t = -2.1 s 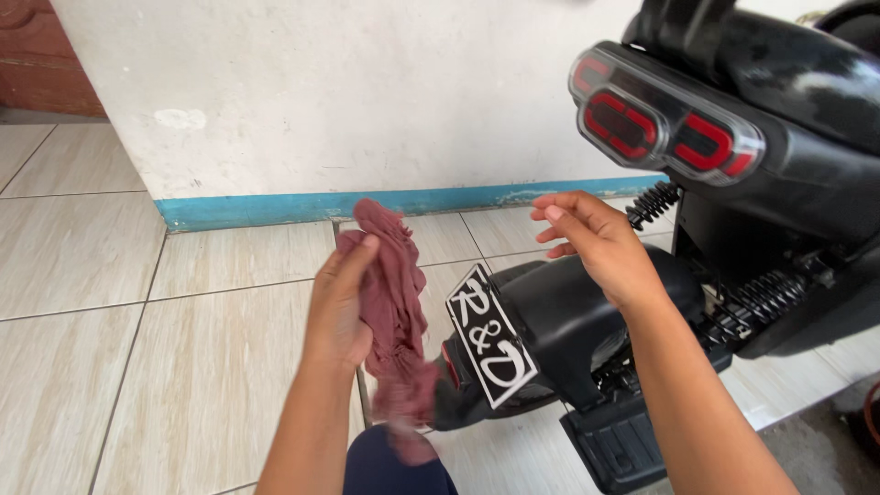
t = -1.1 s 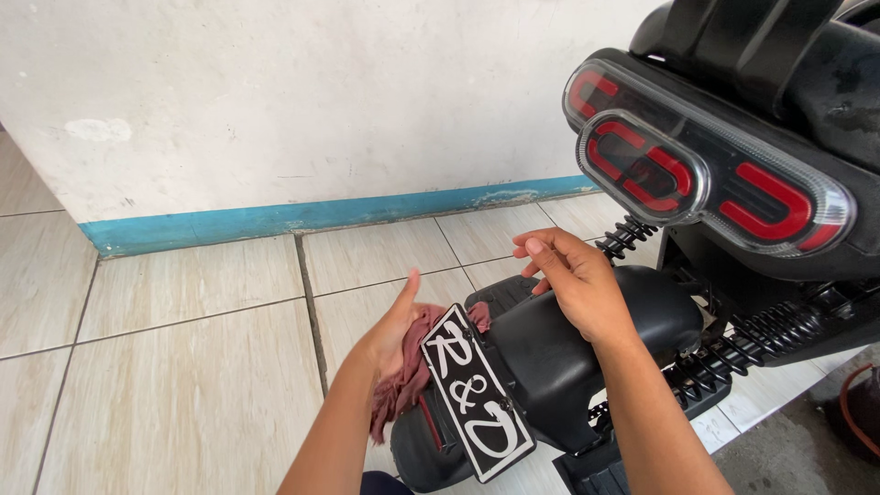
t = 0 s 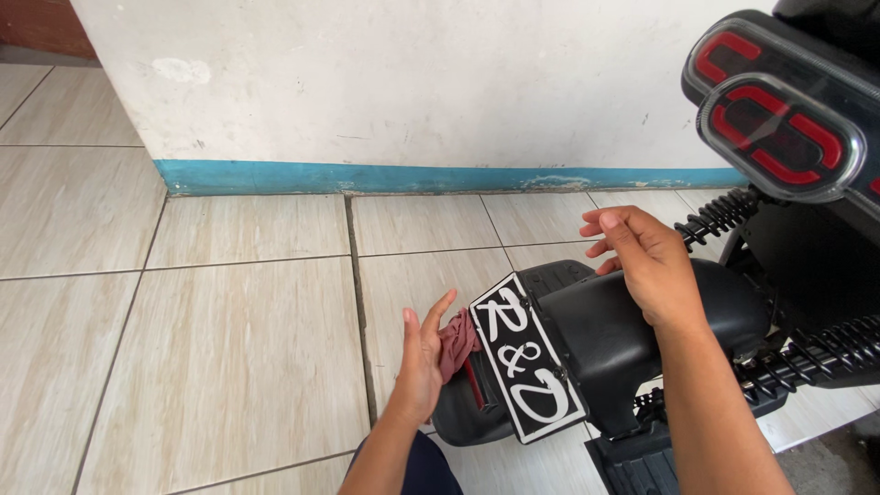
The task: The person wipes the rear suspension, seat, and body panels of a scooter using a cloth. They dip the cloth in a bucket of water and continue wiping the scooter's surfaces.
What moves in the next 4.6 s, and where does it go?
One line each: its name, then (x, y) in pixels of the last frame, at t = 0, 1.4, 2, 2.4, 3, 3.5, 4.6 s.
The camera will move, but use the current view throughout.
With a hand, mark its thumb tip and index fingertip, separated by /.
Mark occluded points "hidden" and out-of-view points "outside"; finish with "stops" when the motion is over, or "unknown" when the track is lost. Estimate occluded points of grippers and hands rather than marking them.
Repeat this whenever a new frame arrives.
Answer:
dusty pink cloth: (455, 344) (425, 380) (431, 385) (462, 344) (442, 392) (423, 379) (430, 375)
left hand: (406, 311)/(457, 294) (471, 371)/(473, 331) (475, 403)/(476, 364) (472, 353)/(476, 333) (484, 416)/(491, 403) (457, 374)/(446, 345) (461, 394)/(454, 359)
right hand: (606, 216)/(587, 223) (595, 218)/(582, 223) (593, 213)/(580, 220) (592, 214)/(580, 221) (587, 216)/(576, 222) (578, 213)/(572, 219) (583, 219)/(576, 224)

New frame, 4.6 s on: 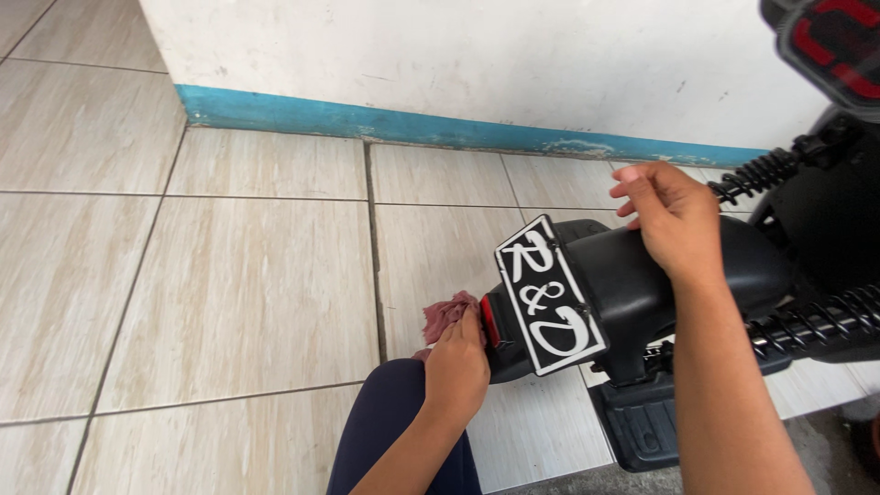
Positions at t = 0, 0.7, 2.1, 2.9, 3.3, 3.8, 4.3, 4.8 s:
dusty pink cloth: (445, 318) (446, 304) (476, 363) (494, 372) (497, 373) (463, 362) (457, 359) (455, 369)
left hand: (474, 338)/(471, 304) (469, 324)/(467, 301) (492, 391)/(497, 377) (510, 410)/(520, 393) (504, 415)/(518, 394) (457, 387)/(465, 365) (448, 322)/(451, 321) (441, 323)/(443, 320)

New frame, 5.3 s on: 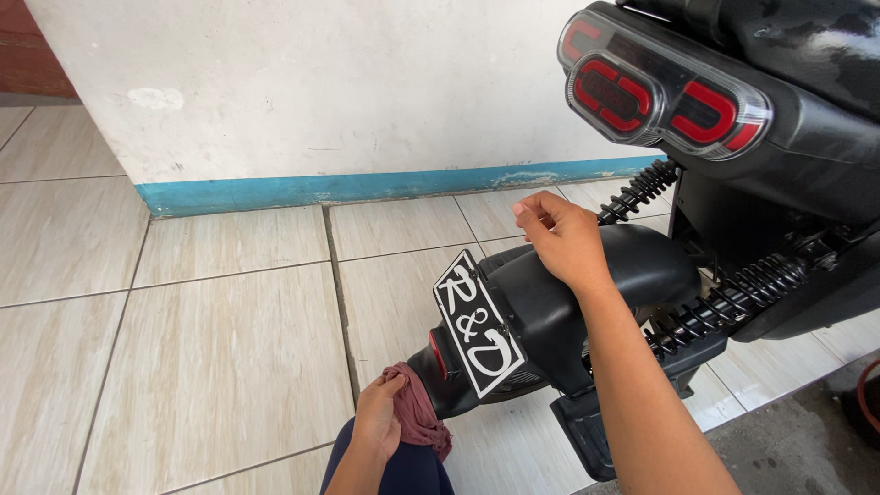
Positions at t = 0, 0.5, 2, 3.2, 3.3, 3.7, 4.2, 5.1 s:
dusty pink cloth: (417, 410) (456, 445) (585, 235) (594, 245) (626, 234) (633, 271) (629, 234) (614, 247)
left hand: (399, 376)/(406, 371) (440, 434)/(451, 413) (567, 260)/(566, 242) (518, 233)/(522, 226) (518, 228)/(523, 226) (562, 211)/(569, 221) (632, 229)/(624, 207) (616, 220)/(625, 209)
right hand: (517, 208)/(519, 211) (530, 205)/(522, 206) (602, 268)/(602, 242) (615, 226)/(642, 213) (579, 243)/(621, 214) (572, 290)/(583, 254) (645, 206)/(655, 210) (597, 238)/(633, 213)

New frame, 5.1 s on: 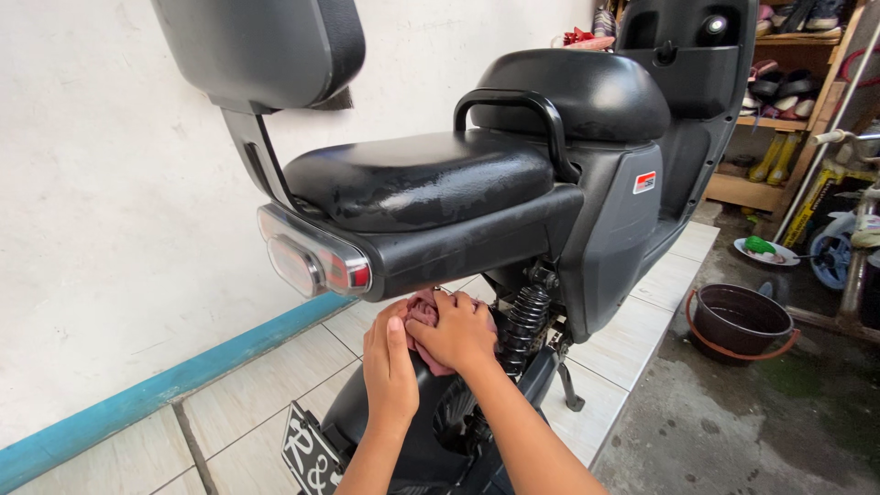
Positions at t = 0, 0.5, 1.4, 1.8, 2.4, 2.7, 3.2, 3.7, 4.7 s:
dusty pink cloth: (429, 327) (502, 383) (513, 249) (549, 223) (582, 204) (589, 223) (583, 230) (606, 186) (512, 382)
left hand: (392, 323)/(408, 303) (435, 307)/(449, 310) (476, 311)/(476, 291) (477, 309)/(474, 318) (514, 305)/(505, 302) (512, 303)/(504, 300) (521, 304)/(513, 304) (520, 306)/(514, 301) (514, 286)/(512, 271)
right hand: (410, 328)/(435, 292) (518, 390)/(507, 344) (497, 281)/(521, 231) (549, 226)/(563, 186) (585, 199)/(596, 172) (599, 220)/(602, 198) (585, 233)/(606, 199) (599, 181)/(632, 155) (511, 395)/(543, 353)

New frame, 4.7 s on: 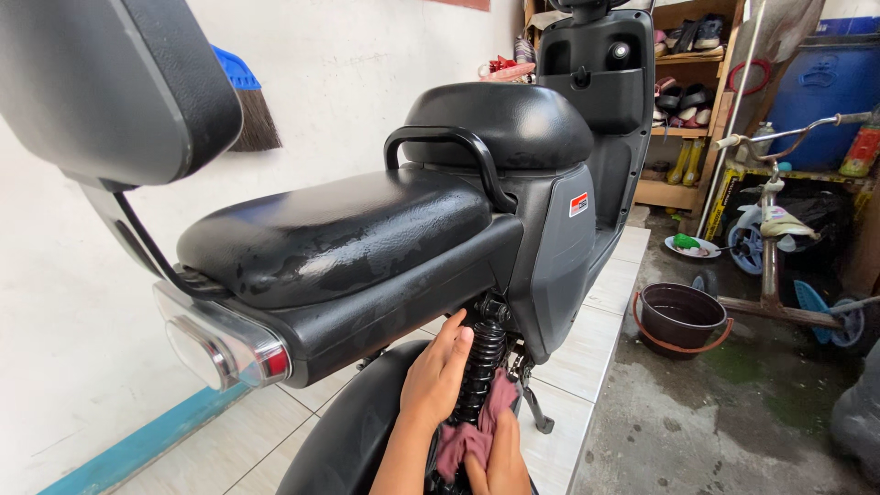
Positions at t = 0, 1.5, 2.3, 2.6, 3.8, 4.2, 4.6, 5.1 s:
dusty pink cloth: (476, 429) (481, 320) (537, 223) (533, 252) (579, 309) (610, 260) (602, 197) (579, 145)
left hand: (463, 330)/(460, 312) (450, 329)/(467, 316) (457, 330)/(464, 315) (462, 333)/(466, 319) (578, 289)/(554, 265) (608, 188)/(591, 177) (607, 123)/(586, 103) (613, 141)/(582, 106)
right hand: (476, 444)/(503, 392) (484, 337)/(483, 304) (539, 237)/(541, 200) (530, 268)/(538, 231) (596, 266)/(579, 252) (630, 219)/(608, 206) (620, 178)/(606, 161) (561, 172)/(576, 142)

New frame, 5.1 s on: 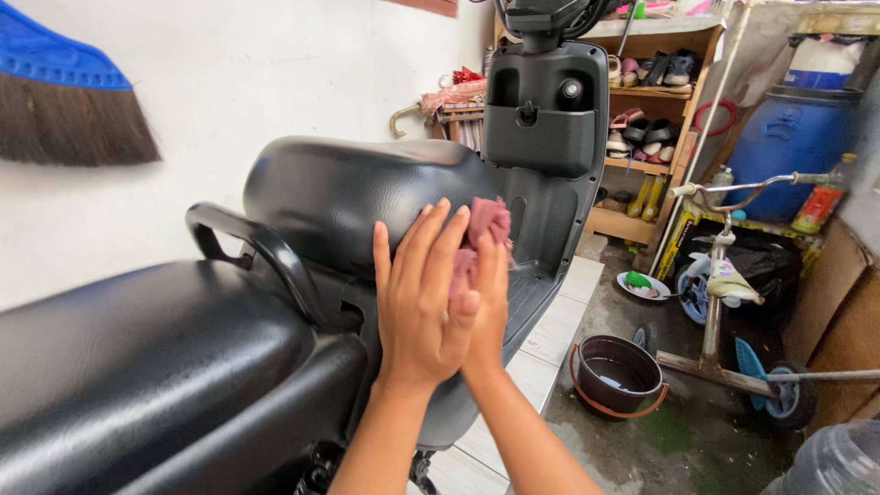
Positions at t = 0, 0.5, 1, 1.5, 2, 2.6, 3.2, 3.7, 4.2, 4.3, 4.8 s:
dusty pink cloth: (481, 237) (504, 248) (497, 227) (498, 261) (512, 276) (518, 290) (518, 280) (512, 313) (533, 266) (542, 273) (583, 307)
left hand: (475, 292)/(457, 214) (486, 272)/(466, 231) (545, 257)/(532, 227) (571, 273)/(545, 251) (524, 280)/(503, 266) (513, 280)/(491, 273) (526, 267)/(506, 264) (524, 257)/(514, 260) (531, 262)/(519, 263) (533, 262)/(520, 262) (576, 267)/(558, 263)
right hand: (455, 270)/(479, 231) (488, 263)/(499, 241) (486, 288)/(498, 258) (508, 285)/(504, 260) (495, 302)/(493, 281) (490, 294)/(489, 287) (508, 302)/(507, 282) (509, 337)/(498, 331) (533, 281)/(529, 272) (534, 280)/(533, 273) (570, 286)/(570, 293)

